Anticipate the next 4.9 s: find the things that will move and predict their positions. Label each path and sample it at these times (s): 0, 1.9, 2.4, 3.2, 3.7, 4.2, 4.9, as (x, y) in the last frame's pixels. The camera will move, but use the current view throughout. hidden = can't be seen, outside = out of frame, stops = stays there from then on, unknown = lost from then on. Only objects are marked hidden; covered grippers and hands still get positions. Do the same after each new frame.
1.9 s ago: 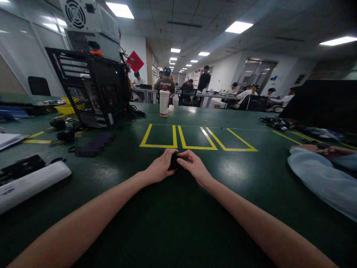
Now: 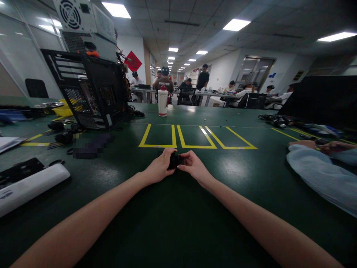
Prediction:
small black device: (173, 160) hidden hidden (170, 158) (175, 153) (176, 158) (177, 160)

